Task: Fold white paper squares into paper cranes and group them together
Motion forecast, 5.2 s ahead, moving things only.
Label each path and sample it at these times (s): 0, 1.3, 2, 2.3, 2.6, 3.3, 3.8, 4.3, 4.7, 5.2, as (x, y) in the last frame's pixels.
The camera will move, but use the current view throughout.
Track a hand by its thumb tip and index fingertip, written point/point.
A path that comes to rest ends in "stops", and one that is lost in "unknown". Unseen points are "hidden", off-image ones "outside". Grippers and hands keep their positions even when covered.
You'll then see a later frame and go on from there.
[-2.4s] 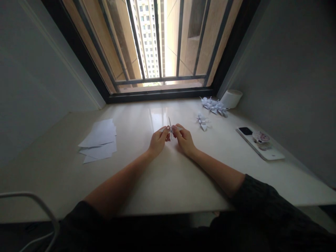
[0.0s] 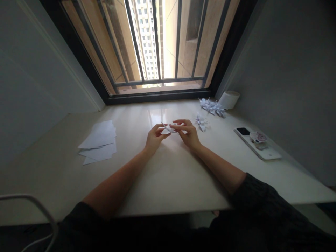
left hand: (171, 134)/(167, 126) (172, 137)/(172, 133) (172, 136)/(171, 132) (170, 135)/(170, 132) (164, 130)/(163, 126) (167, 132)/(167, 127) stops
right hand: (175, 129)/(171, 126) (175, 131)/(169, 129) (173, 132)/(178, 139) (173, 132)/(173, 139) (171, 132)/(168, 135) (167, 134)/(169, 137) (166, 136)/(169, 141) (165, 137)/(170, 142) (165, 138)/(171, 142) (166, 138)/(167, 139)

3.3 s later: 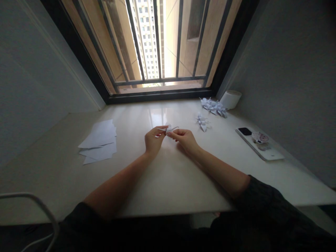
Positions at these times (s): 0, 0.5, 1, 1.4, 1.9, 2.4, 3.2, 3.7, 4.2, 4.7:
white paper crane: (169, 130) (169, 131) (169, 132) (169, 132) (168, 132) (165, 129) (180, 133) (206, 128) (207, 128) (207, 131)
left hand: (168, 132)/(167, 127) (167, 133)/(167, 127) (166, 134)/(167, 127) (167, 135)/(169, 128) (167, 134)/(168, 128) (165, 130)/(163, 124) (173, 137)/(171, 124) (174, 138)/(174, 133) stops
right hand: (168, 134)/(170, 137) (167, 136)/(170, 141) (166, 137)/(171, 142) (166, 138)/(172, 142) (167, 138)/(168, 139) (174, 131)/(177, 129) (190, 134)/(189, 135) (213, 126)/(211, 127) stops

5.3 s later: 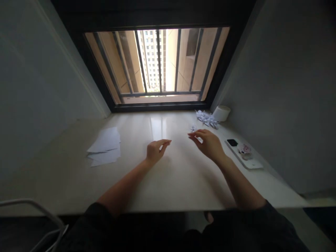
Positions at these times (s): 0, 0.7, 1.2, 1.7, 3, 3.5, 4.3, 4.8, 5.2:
white paper square: (107, 139) (130, 133) (151, 128) (162, 138) (165, 142) stops
right hand: (191, 137)/(189, 135) (167, 150)/(163, 146) (164, 148)/(167, 140) (168, 143)/(169, 140) (170, 141)/(170, 135) (170, 142)/(170, 136) (171, 140)/(178, 129) (167, 143)/(166, 142) (165, 144)/(171, 149)

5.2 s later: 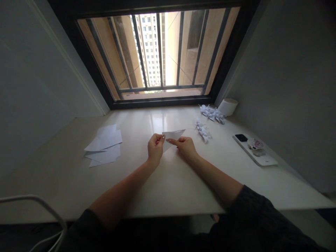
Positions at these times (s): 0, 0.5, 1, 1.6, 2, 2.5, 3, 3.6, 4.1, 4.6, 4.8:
white paper square: (170, 138) (168, 136) (172, 133) (171, 133) (172, 133) (168, 132) (171, 136) (169, 131) (168, 133) (171, 130) (171, 129)
left hand: (165, 136)/(164, 140) (163, 135)/(162, 140) (168, 135)/(170, 134) (175, 140)/(175, 142) (174, 141)/(173, 143) (169, 138)/(169, 139) (169, 139)/(166, 142) (169, 138)/(169, 141) (159, 131)/(160, 135) (161, 131)/(159, 137) (162, 131)/(158, 138)
right hand: (168, 141)/(175, 146) (170, 140)/(172, 144) (174, 137)/(177, 143) (175, 135)/(177, 141) (179, 133)/(181, 139) (198, 121)/(194, 128) (174, 140)/(176, 135) (171, 140)/(170, 145) (170, 142)/(169, 146) (177, 135)/(177, 140) (179, 133)/(179, 138)

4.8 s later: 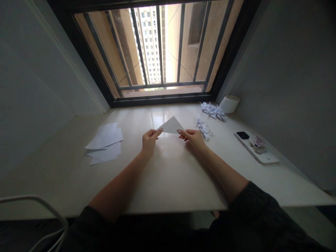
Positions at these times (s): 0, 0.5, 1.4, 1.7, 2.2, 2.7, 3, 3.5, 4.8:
white paper square: (172, 127) (172, 127) (169, 132) (169, 133) (175, 141) (169, 127) (172, 126) (172, 126) (169, 127)
left hand: (162, 129)/(159, 135) (159, 128)/(160, 134) (166, 132)/(165, 126) (163, 131)/(163, 130) (169, 135)/(170, 135) (158, 127)/(157, 131) (160, 128)/(160, 132) (158, 127)/(159, 129) (162, 129)/(161, 127)
right hand: (180, 131)/(180, 136) (180, 130)/(181, 137) (175, 137)/(179, 141) (173, 139)/(173, 136) (177, 138)/(174, 133) (181, 130)/(182, 132) (184, 127)/(183, 130) (184, 128)/(184, 130) (180, 130)/(185, 134)

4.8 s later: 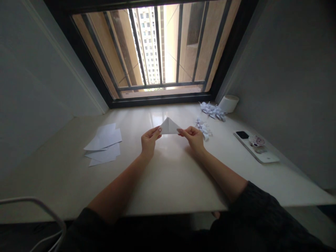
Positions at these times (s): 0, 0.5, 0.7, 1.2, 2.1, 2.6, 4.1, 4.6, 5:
white paper square: (169, 127) (171, 129) (170, 132) (169, 137) (168, 135) (171, 134) stops
left hand: (161, 129)/(160, 127) (164, 131)/(163, 129) (165, 133)/(164, 128) (166, 133)/(165, 128) (164, 132)/(162, 126) (166, 132)/(165, 128) (172, 136)/(172, 136) (174, 138)/(173, 140) (173, 138)/(172, 140)
right hand: (180, 130)/(184, 134) (179, 131)/(178, 125) (178, 132)/(177, 127) (175, 137)/(173, 129) (175, 134)/(181, 121) (173, 136)/(172, 138) (174, 135)/(177, 141) (180, 129)/(183, 136) (183, 127)/(185, 133)

